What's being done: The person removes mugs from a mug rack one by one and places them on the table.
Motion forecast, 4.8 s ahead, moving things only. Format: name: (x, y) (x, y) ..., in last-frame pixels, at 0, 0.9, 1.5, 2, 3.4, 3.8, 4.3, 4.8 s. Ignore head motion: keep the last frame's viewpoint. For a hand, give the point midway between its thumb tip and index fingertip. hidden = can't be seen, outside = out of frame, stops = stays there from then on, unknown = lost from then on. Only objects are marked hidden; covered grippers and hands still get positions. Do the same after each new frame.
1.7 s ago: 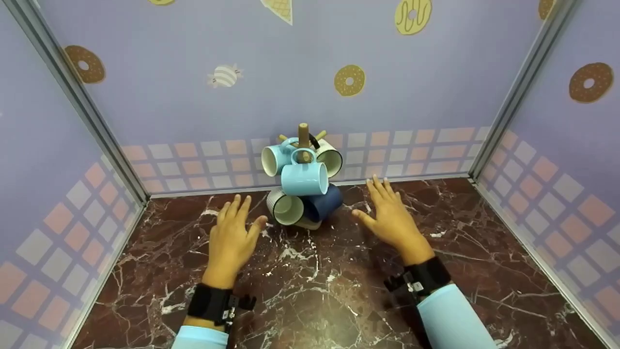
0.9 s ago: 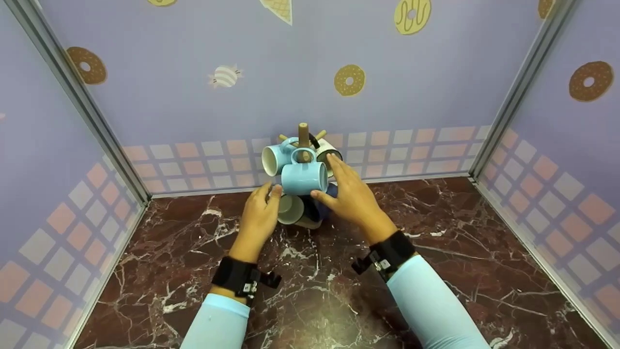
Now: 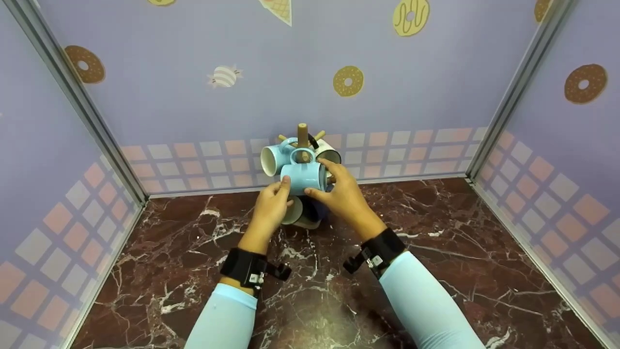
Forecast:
light blue mug: (303, 178) (301, 178) (307, 182) (306, 190) (292, 206) (297, 213) (300, 215) (302, 213)
left hand: (287, 176) (282, 176) (287, 183) (294, 187) (287, 201) (295, 208) stops
right hand: (310, 171) (310, 173) (317, 181) (318, 190) (325, 193) (326, 201) (323, 211) (327, 212)

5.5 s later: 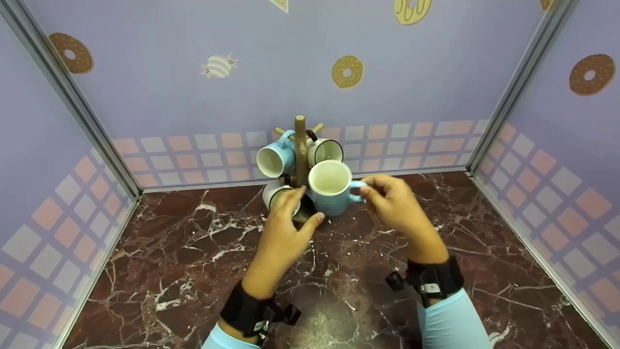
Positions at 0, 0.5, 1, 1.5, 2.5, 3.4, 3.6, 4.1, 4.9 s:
light blue mug: (330, 187) (385, 165) (427, 172) (448, 186) (454, 193) stops
left hand: (311, 196) (346, 220) (360, 238) (367, 246) (380, 261) (378, 260) (371, 253) (341, 222) (274, 188)
right hand: (355, 188) (401, 170) (437, 175) (456, 188) (465, 196) (471, 196) (471, 190) (451, 168) (396, 159)

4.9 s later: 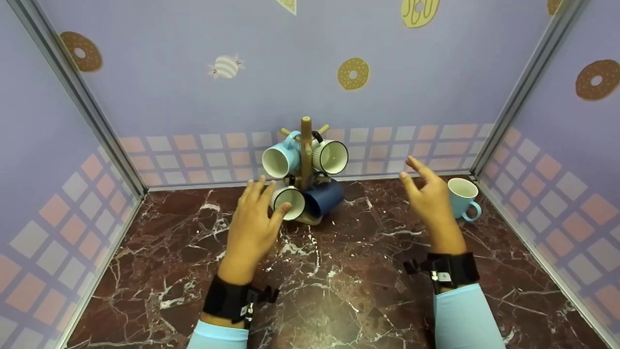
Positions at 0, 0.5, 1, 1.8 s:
left hand: (279, 188) (257, 182) stops
right hand: (401, 161) (364, 172) (346, 162) (305, 116)

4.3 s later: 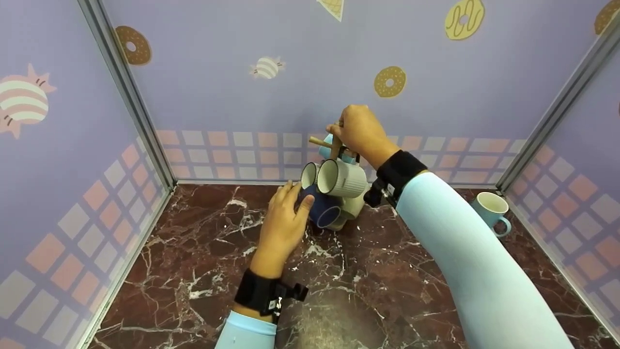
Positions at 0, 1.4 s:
white ribbed mug with black handle: (342, 178) (329, 178)

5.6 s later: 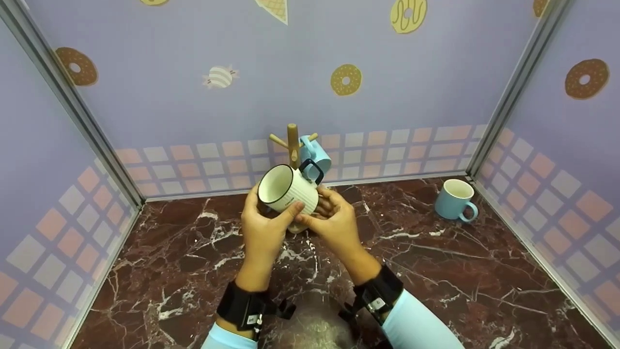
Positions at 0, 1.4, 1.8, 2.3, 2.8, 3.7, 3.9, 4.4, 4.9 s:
white ribbed mug with black handle: (288, 191) (289, 202) (296, 207) (304, 211) (312, 209) (392, 185) (402, 188) (417, 196) (419, 201)
left hand: (282, 186) (288, 197) (295, 202) (301, 208) (305, 204) (343, 227) (351, 234) (368, 252) (371, 257)
right hand: (302, 197) (334, 186) (330, 192) (329, 206) (338, 205) (408, 187) (418, 191) (429, 199) (431, 203)

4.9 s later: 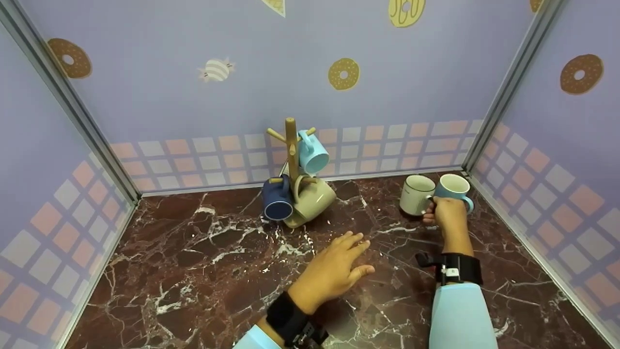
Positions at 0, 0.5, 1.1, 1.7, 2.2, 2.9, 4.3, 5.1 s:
right hand: (427, 197) (428, 199) (431, 202) (440, 196) (430, 179) (387, 177) (349, 181) (332, 187)

